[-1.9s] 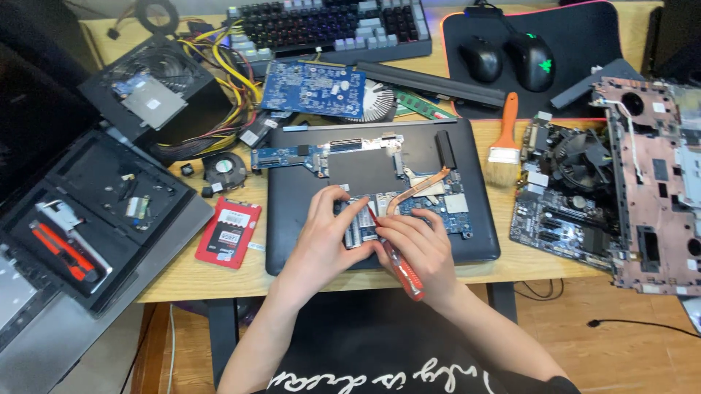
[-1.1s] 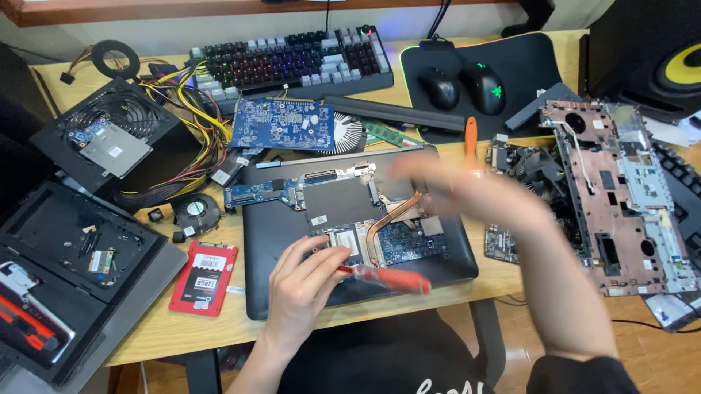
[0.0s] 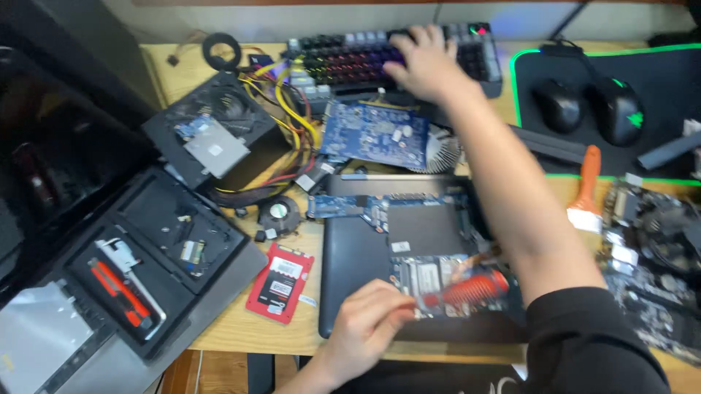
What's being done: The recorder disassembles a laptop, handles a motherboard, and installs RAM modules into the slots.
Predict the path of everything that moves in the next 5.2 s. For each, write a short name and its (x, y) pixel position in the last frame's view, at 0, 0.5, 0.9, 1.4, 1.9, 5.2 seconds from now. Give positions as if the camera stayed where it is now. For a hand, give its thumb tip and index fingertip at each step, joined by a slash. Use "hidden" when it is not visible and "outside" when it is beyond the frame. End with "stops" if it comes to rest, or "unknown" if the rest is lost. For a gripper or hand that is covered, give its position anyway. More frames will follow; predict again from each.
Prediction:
red-handled screwdriver: (455, 293) (430, 265) (437, 266) (436, 267) (432, 265) hidden
left hand: (412, 315)/(410, 304) (395, 299)/(396, 315) (397, 300)/(401, 316) stops
right hand: (392, 68)/(401, 45) (602, 92)/(634, 73) (588, 117)/(617, 82) (584, 121)/(625, 91) (584, 124)/(625, 90) (557, 384)/(552, 378)

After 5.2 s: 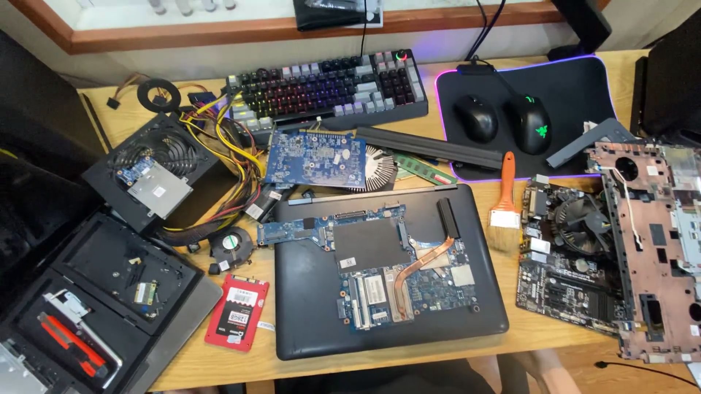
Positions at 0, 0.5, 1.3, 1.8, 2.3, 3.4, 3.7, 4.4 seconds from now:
red-handled screwdriver: hidden hidden (411, 393) (414, 336) (383, 332) (380, 360) (379, 352) (400, 348)
right hand: (511, 364)/(507, 359) (514, 347)/(506, 348) outside/(383, 368) (401, 339)/(399, 317) (372, 333)/(371, 312) (370, 358)/(369, 338) (373, 354)/(377, 340) (391, 346)/(395, 333)

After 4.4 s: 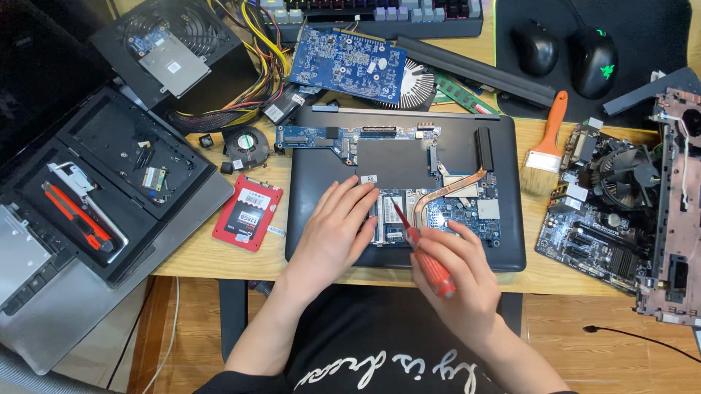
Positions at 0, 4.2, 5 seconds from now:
red-handled screwdriver: (425, 256) (487, 122) hidden
copper-coloured laptop chassis frame: (676, 213) (606, 138) (648, 177)
left hand: (373, 222)/(375, 192) (136, 208)/(109, 189) (145, 208)/(114, 188)
right hand: (413, 256)/(425, 239) (524, 149)/(519, 123) (449, 134)/(441, 87)

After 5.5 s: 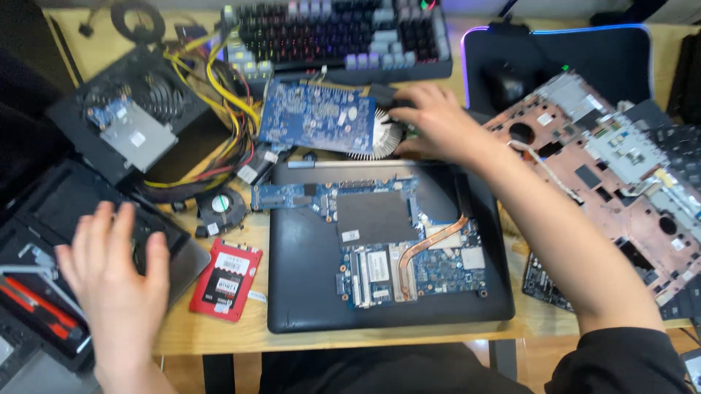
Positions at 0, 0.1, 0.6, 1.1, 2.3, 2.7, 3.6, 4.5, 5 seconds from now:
long black laptop battery: (444, 107) (439, 109) (433, 105) (436, 106) (442, 92) (454, 89) (447, 88) (447, 83) (450, 104)
left hand: (159, 235)/(124, 206) (192, 225)/(164, 191) (386, 144)/(384, 116) (389, 142)/(384, 121) (409, 116)/(405, 113) (403, 114)/(407, 111) (398, 100)/(398, 97) (403, 107)/(407, 104) (395, 108)/(397, 104)
right hand: (402, 154)/(392, 114) (401, 159)/(392, 117) (419, 133)/(413, 93) (440, 130)/(424, 91) (445, 98)/(436, 84) (461, 102)/(440, 82) (432, 122)/(447, 110) (436, 120)/(447, 106) (442, 121)/(453, 113)

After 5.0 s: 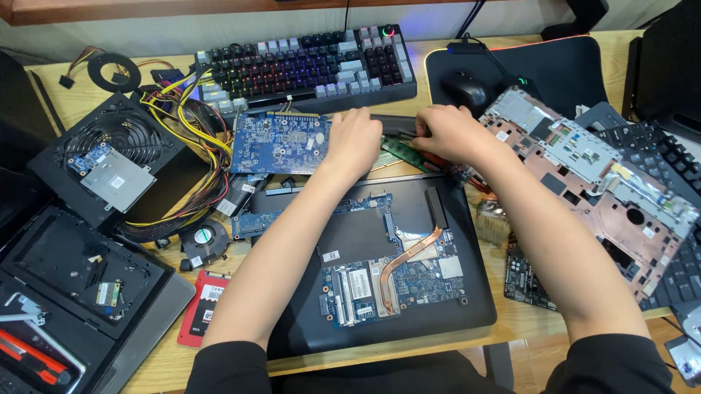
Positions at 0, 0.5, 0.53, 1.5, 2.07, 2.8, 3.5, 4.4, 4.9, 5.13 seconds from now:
copper-coloured laptop chassis frame: (586, 184) (586, 184) (586, 184) (600, 196) (648, 241) (590, 240) stops
blue laptop RAM module: (406, 137) (400, 115) (400, 114) (354, 160) (367, 195) (411, 291) (423, 297) (387, 311) (358, 292) (357, 292)
green laptop RAM module: hidden (384, 136) (384, 136) (339, 186) (349, 216) (385, 282) hidden hidden hidden hidden
left hand: (371, 138)/(372, 134) (377, 112)/(390, 116) (379, 111)/(391, 117) (345, 157)/(353, 155) (359, 186)/(363, 181) (411, 296)/(408, 263) (398, 314)/(403, 302) (371, 363)/(380, 345) (303, 320)/(303, 310) (311, 323)/(307, 311)
right hand: (417, 146)/(426, 138) (404, 127)/(415, 123) (404, 127)/(414, 122) (580, 210)/(567, 180) (591, 260)/(618, 235) (437, 303)/(437, 279) (415, 314)/(453, 269) (402, 330)/(397, 273) (375, 314)/(358, 273) (377, 316)/(358, 276)

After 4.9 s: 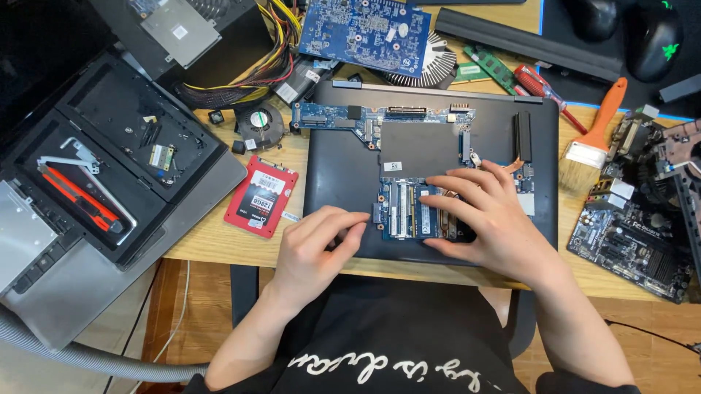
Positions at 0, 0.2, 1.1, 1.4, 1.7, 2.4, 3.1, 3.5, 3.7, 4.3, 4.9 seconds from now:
blue laptop RAM module: (428, 211) (428, 211) (419, 249) (418, 247) (414, 247) (435, 211) (420, 216) (419, 215) (416, 216) stops
green laptop RAM module: hidden hidden hidden hidden hidden (345, 247) (357, 247) (360, 252) (363, 258) stops
left hand: (359, 227)/(362, 217) (368, 231)/(368, 218) (413, 264)/(403, 263) (409, 258)/(398, 259) (405, 256)/(397, 262) (373, 242)/(368, 226) (381, 241)/(376, 227) (386, 247)/(380, 229) (388, 250)/(386, 235) (388, 254)/(384, 222) (386, 248)/(383, 223)
right hand: (430, 241)/(425, 195) (431, 243)/(424, 199) (431, 283)/(430, 222) (426, 283)/(432, 227) (426, 282)/(430, 231) (444, 245)/(438, 198) (429, 247)/(417, 212) (427, 247)/(416, 210) (424, 246)/(415, 210) (422, 245)/(412, 210) (417, 251)/(407, 214)

